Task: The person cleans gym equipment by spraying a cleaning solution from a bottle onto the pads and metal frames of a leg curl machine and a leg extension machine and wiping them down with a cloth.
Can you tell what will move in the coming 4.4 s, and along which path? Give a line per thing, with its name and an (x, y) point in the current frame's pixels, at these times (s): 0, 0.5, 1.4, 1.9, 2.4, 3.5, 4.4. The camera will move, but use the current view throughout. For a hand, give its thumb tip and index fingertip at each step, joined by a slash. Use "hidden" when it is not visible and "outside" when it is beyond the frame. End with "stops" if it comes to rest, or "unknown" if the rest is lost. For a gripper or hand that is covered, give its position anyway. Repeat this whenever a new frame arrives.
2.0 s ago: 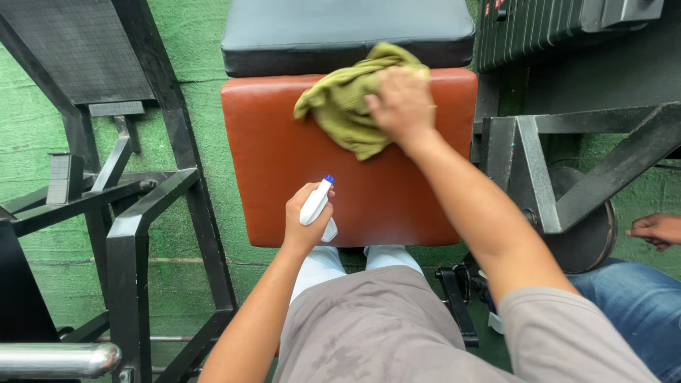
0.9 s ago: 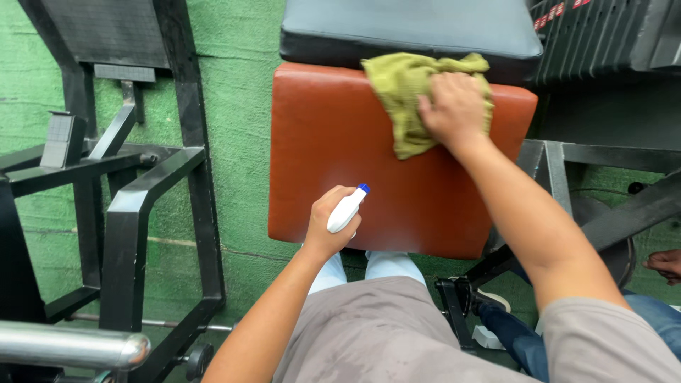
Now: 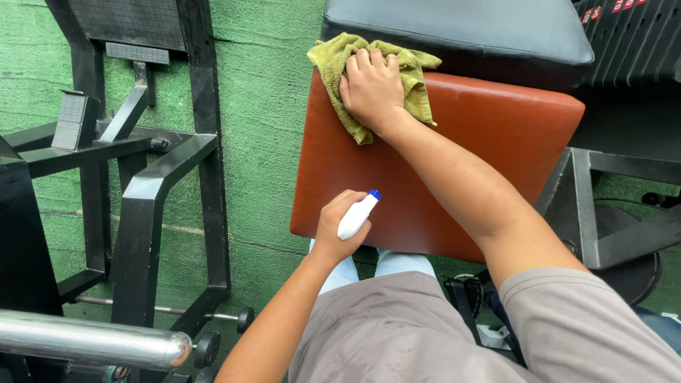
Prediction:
yellow-green cloth: (367, 77) (475, 99) (513, 167) (536, 110) (481, 219) (488, 215) (378, 226)
white spray bottle with blue nozzle: (358, 216) (384, 213) (450, 229) (458, 230) (457, 239) (457, 218) (380, 238)
left hand: (364, 218)/(368, 199) (393, 216)/(403, 202) (456, 231)/(470, 219) (467, 229)/(478, 220) (462, 240)/(478, 228) (465, 221)/(483, 209) (390, 243)/(405, 232)
right hand: (342, 78)/(356, 68) (478, 80)/(492, 88) (508, 188)/(541, 167) (551, 118)/(566, 106) (486, 236)/(497, 226) (495, 225)/(499, 219) (385, 233)/(392, 236)

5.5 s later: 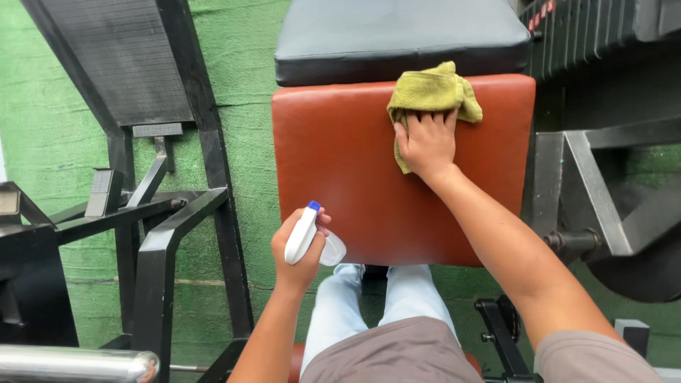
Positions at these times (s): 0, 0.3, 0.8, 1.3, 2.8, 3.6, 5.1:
yellow-green cloth: (431, 98) (404, 137) (436, 123) (470, 107) (478, 124) (379, 24) (483, 30)
white spray bottle with blue nozzle: (304, 235) (307, 181) (283, 112) (278, 93) (288, 13) outside outside
left hand: (321, 231)/(325, 211) (328, 175)/(333, 157) (301, 116)/(312, 92) (293, 101)/(308, 78) (281, 30)/(293, 23) outside outside
right hand: (394, 124)/(407, 108) (379, 161)/(388, 155) (411, 141)/(418, 134) (436, 126)/(448, 120) (435, 138)/(465, 125) (372, 34)/(393, 22) (451, 35)/(497, 34)

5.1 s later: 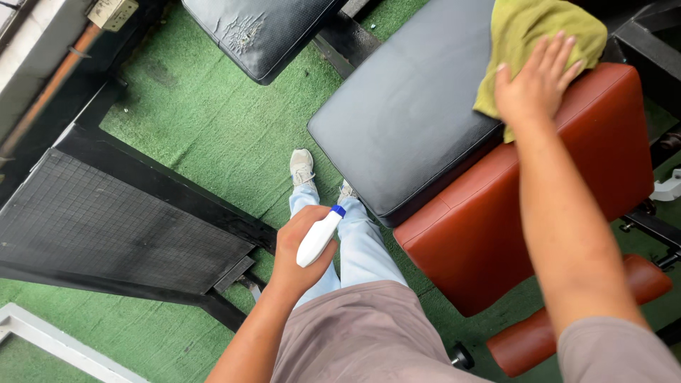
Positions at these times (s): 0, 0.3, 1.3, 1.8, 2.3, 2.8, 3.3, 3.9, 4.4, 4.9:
yellow-green cloth: (532, 45) (414, 127) (321, 130) (353, 155) (327, 119) (325, 121) (366, 162) (343, 106) (369, 88) (420, 120)
white spray bottle with blue nozzle: (319, 237) (307, 232) (211, 196) (241, 183) (276, 184) (270, 195) (249, 180) (246, 168) (283, 170) (306, 175)
left hand: (328, 237)/(335, 220) (312, 232)/(325, 212) (221, 193)/(225, 170) (250, 185)/(264, 160) (286, 185)/(294, 160) (282, 189)/(290, 165) (262, 178)/(271, 150) (260, 164)/(265, 137) (294, 170)/(304, 145) (317, 180)/(330, 150)
right hand: (500, 68)/(546, 38) (391, 174)/(408, 141) (314, 148)/(317, 119) (364, 203)/(355, 172) (330, 165)/(324, 131) (324, 163)/(327, 125) (368, 208)/(381, 168) (337, 125)/(357, 92) (365, 130)/(382, 96) (399, 157)/(409, 122)

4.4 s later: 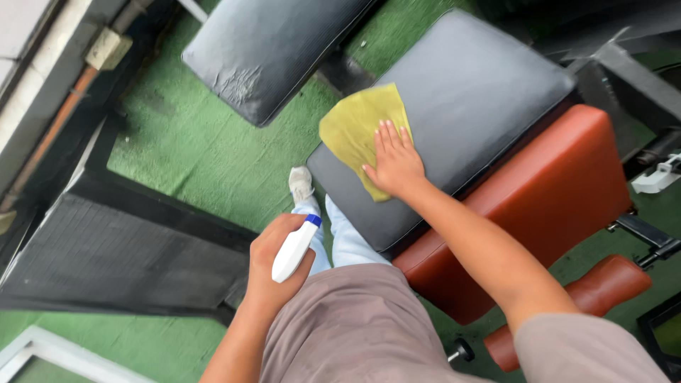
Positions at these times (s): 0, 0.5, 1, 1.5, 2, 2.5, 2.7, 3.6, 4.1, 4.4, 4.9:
yellow-green cloth: (364, 130) (414, 162) (380, 113) (433, 133) (444, 133) (412, 82) (428, 78) (470, 129) (485, 128) (434, 172) (415, 191)
white spray bottle with blue nozzle: (295, 249) (315, 251) (312, 260) (338, 242) (322, 203) (307, 191) (316, 199) (359, 211) (382, 218) (382, 219) (405, 146)
left hand: (304, 245)/(312, 225) (324, 252)/(335, 229) (320, 255)/(326, 232) (350, 242)/(359, 223) (327, 204)/(343, 181) (316, 191)/(328, 167) (324, 197)/(339, 174) (364, 213)/(382, 193) (385, 221)/(404, 203) (385, 224)/(403, 203) (409, 155)/(414, 144)
right hand: (363, 170)/(377, 135) (396, 198)/(403, 163) (348, 136)/(353, 104) (403, 168)/(417, 131) (401, 157)/(418, 119) (373, 99)/(380, 76) (395, 98)/(403, 70) (451, 152)/(462, 120) (444, 152)/(462, 123) (404, 193)/(413, 167) (384, 217)/(390, 188)

